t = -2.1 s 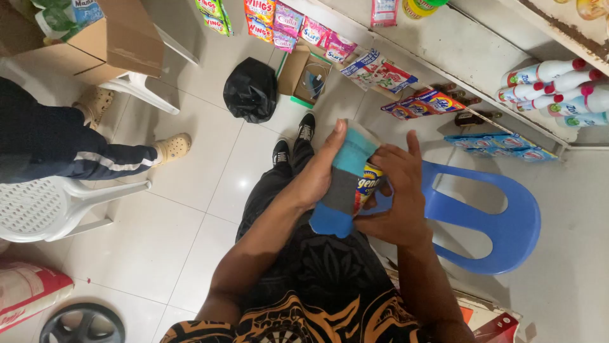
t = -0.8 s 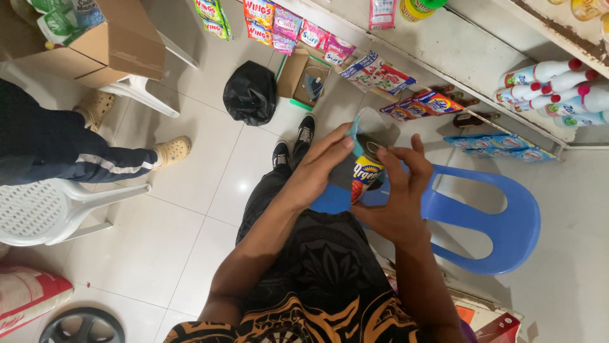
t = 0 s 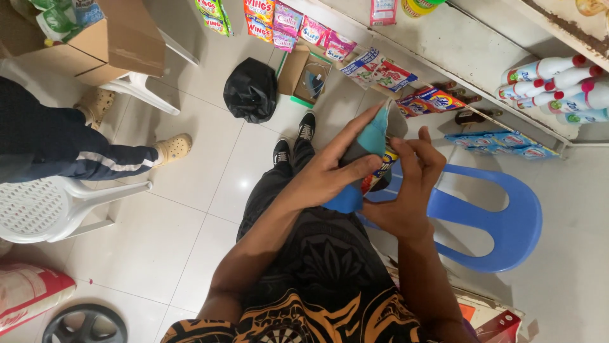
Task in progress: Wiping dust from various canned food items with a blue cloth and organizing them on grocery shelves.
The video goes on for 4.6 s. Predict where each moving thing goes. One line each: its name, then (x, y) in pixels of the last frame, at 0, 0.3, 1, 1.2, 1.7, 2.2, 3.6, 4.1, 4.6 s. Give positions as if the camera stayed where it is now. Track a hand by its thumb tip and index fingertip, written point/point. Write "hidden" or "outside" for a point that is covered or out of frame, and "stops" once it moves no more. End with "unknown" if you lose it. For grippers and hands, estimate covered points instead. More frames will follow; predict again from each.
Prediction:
blue, teal and grey striped cloth: (363, 157) (363, 157) (369, 162) (367, 163) (349, 180) (349, 181) (363, 168) (366, 180) (353, 171)
yellow Argentina corned beef can: (376, 171) (377, 169) (382, 178) (379, 182) (368, 185) (365, 191) (369, 182) (381, 194) (373, 179)
left hand: (380, 162)/(379, 104) (382, 161)/(380, 101) (373, 176)/(387, 149) (374, 179)/(389, 154) (366, 181)/(375, 168) (373, 175)/(372, 156) (386, 183)/(385, 171) (382, 198)/(391, 180) (381, 182)/(381, 168)
right hand: (351, 171)/(396, 138) (353, 166)/(396, 133) (353, 186)/(412, 146) (344, 196)/(411, 149) (335, 202)/(386, 148) (353, 170)/(380, 142) (363, 181)/(398, 144) (344, 217)/(417, 167) (343, 179)/(403, 134)

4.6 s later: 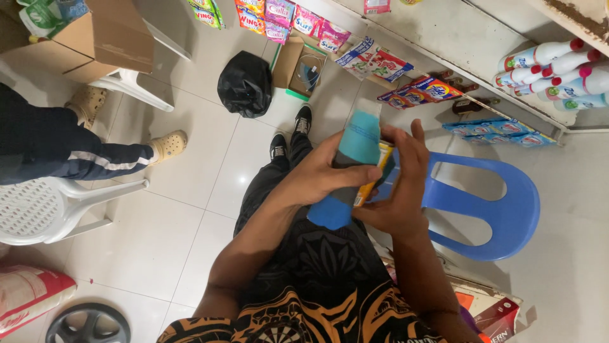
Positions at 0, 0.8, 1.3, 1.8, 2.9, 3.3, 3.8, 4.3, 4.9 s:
blue, teal and grey striped cloth: (349, 167) (345, 161) (342, 177) (361, 170) (366, 154) (357, 166) (364, 159) (360, 165) (347, 165)
yellow Argentina corned beef can: (369, 174) (365, 169) (362, 191) (366, 187) (370, 173) (372, 181) (368, 173) stops
left hand: (377, 177)/(377, 163) (374, 169)/(368, 156) (363, 181)/(370, 164) (374, 185)/(376, 165) (383, 167)/(377, 132) (373, 182)/(380, 168) (378, 181)/(384, 143) (378, 186)/(384, 156) (365, 172)/(374, 154)
right hand: (339, 175)/(399, 128) (328, 182)/(386, 120) (342, 219)/(377, 144) (352, 184)/(388, 158) (352, 160)/(389, 131) (362, 203)/(399, 138) (342, 180)/(396, 125) (359, 172)/(384, 133) (346, 180)/(375, 139)

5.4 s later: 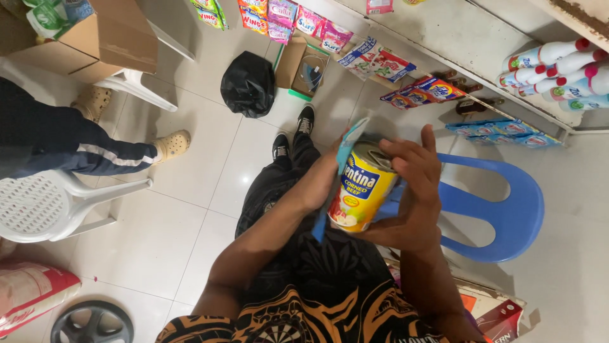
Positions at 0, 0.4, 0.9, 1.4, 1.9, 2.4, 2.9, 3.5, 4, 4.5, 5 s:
blue, teal and grey striped cloth: (341, 167) (357, 167) (360, 159) (359, 159) (357, 156) (356, 159) (358, 157) (366, 161) (354, 157) (363, 148) (362, 149)
yellow Argentina corned beef can: (362, 189) (366, 182) (359, 178) (357, 178) (359, 174) (358, 174) (360, 174) (368, 182) (358, 173) stops
left hand: (353, 135)/(376, 141) (357, 148)/(380, 143) (369, 164)/(379, 138) (371, 159)/(377, 125) (376, 157)/(379, 135) (372, 155)/(379, 134) (376, 155)/(380, 138) (375, 160)/(386, 154) (371, 141)/(377, 142) (389, 150)/(365, 121) (381, 148)/(367, 126)
right hand: (333, 219)/(392, 160) (332, 206)/(391, 148) (327, 193)/(377, 130) (328, 199)/(379, 124) (335, 181)/(384, 136) (337, 177)/(380, 139) (338, 175)/(382, 139) (330, 212)/(396, 152) (329, 186)/(385, 137) (336, 171)/(386, 129) (334, 177)/(378, 134)

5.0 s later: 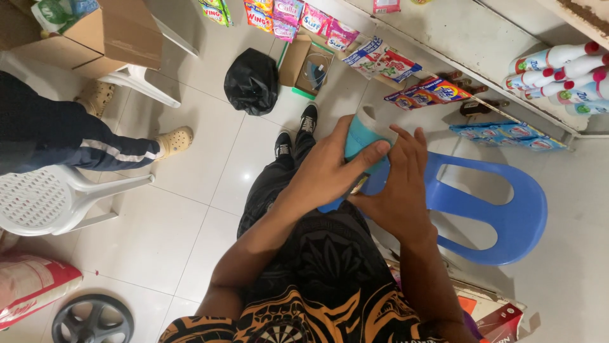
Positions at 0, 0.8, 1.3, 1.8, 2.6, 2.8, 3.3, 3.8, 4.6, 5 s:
blue, teal and grey striped cloth: (364, 148) (356, 157) (356, 158) (358, 157) (360, 157) (361, 157) (359, 167) (351, 158) (347, 156) (339, 155)
yellow Argentina corned beef can: (362, 170) (358, 173) (358, 174) (359, 175) (361, 174) (361, 174) (364, 189) (353, 177) (352, 177) (345, 170)
left hand: (383, 147)/(369, 125) (377, 151)/(376, 129) (375, 150)/(375, 131) (374, 155)/(378, 133) (378, 153)/(380, 135) (378, 151)/(381, 134) (365, 167)/(376, 162) (377, 164)/(373, 144) (362, 158)/(366, 141) (365, 154)/(362, 134)
right hand: (335, 176)/(379, 133) (328, 186)/(377, 133) (328, 187)/(375, 138) (329, 186)/(377, 138) (331, 182)/(382, 134) (332, 181)/(382, 133) (329, 207)/(386, 148) (323, 196)/(390, 123) (330, 206)/(370, 128) (323, 185)/(365, 122)

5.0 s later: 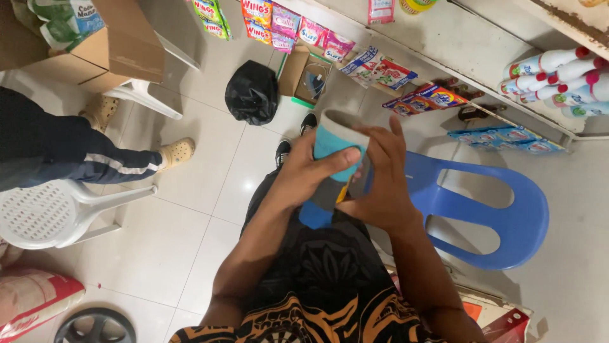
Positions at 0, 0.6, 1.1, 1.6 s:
blue, teal and grey striped cloth: (334, 164) (329, 160) (302, 155) (322, 144)
yellow Argentina corned beef can: (340, 179) (336, 173) (326, 156) (345, 142)
left hand: (358, 163)/(355, 144) (351, 154)/(350, 140) (286, 116)/(331, 126) (313, 108)/(333, 127)
right hand: (319, 194)/(356, 132) (317, 190)/(355, 133) (321, 192)/(353, 122) (344, 168)/(362, 124)

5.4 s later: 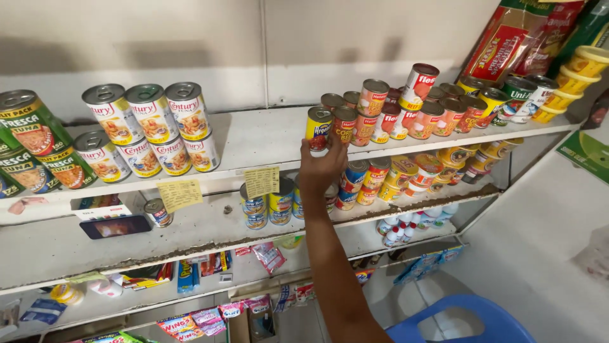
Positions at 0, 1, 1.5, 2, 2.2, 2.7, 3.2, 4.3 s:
blue, teal and grey striped cloth: hidden hidden hidden (279, 322) (276, 290) (254, 326) outside outside
yellow Argentina corned beef can: (319, 131) (330, 123) (332, 123) (298, 111) (298, 111) hidden hidden hidden
yellow can with gold pull-tab lid: hidden hidden hidden hidden outside outside (300, 278) outside
right hand: (304, 140)/(330, 132) (319, 134)/(343, 132) (319, 134)/(344, 133) (304, 199)/(327, 183) (297, 251)/(308, 234) (283, 287)/(292, 275) (293, 277)/(312, 258) outside

